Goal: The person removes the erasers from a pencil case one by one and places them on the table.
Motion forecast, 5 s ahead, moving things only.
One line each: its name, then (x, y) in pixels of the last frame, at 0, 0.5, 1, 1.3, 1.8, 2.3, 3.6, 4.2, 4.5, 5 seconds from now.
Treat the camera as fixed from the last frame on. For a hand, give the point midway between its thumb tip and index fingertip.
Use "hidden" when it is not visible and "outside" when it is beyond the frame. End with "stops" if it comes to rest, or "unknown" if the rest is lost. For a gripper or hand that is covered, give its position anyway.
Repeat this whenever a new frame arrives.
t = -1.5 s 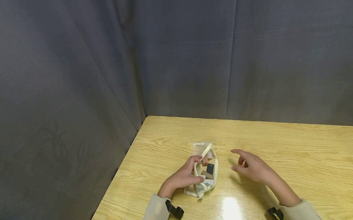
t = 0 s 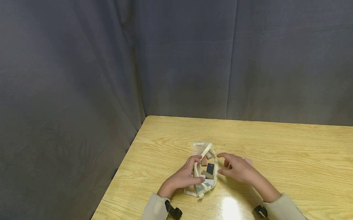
black eraser: (210, 169) (210, 169) (210, 169) (210, 169) (210, 168) (210, 168) (212, 166) (216, 164) (221, 163) (229, 162)
right hand: (216, 160) (213, 163) (212, 165) (211, 166) (211, 167) (211, 167) (212, 164) (216, 161) (220, 160) (228, 159)

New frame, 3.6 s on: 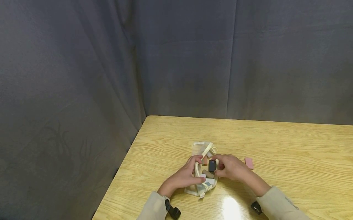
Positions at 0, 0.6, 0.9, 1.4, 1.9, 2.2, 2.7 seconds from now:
black eraser: (212, 166) (217, 163) (221, 162) (229, 161) (237, 160) (243, 159) (257, 159)
right hand: (212, 163) (216, 160) (220, 159) (228, 158) (235, 158) (241, 157) (253, 157)

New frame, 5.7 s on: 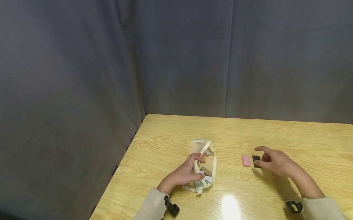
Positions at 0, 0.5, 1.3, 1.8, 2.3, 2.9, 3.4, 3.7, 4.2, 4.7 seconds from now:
right hand: (250, 153) (245, 152) (235, 153) (224, 158) (218, 160) (212, 164) (209, 165) (208, 166) (207, 168) (207, 171)

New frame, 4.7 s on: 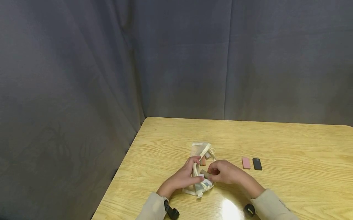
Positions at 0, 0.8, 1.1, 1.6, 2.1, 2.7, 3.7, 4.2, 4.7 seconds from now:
tan eraser: (206, 174) (206, 173) (206, 173) (206, 174) (207, 172) (211, 170) (228, 165) (239, 162) (247, 163)
right hand: (208, 173) (210, 174) (210, 173) (210, 173) (212, 170) (215, 169) (230, 164) (241, 161) (247, 163)

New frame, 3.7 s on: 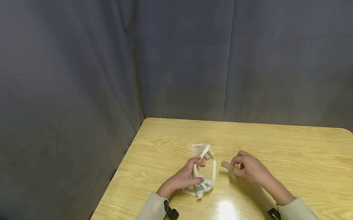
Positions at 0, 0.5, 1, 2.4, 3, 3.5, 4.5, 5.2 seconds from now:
tan eraser: (228, 166) (239, 163) (247, 163) (266, 162) (270, 163) stops
right hand: (230, 165) (241, 162) (247, 164) (266, 161) (268, 163) (269, 160) (260, 156) (242, 150)

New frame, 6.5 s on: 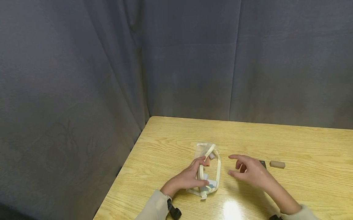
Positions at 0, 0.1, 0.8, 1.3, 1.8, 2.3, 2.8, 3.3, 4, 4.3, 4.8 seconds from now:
right hand: (226, 161) (224, 163) (219, 166) (217, 170) (214, 174) (212, 178) (212, 181) (213, 181) (214, 180) (215, 179) (217, 179)

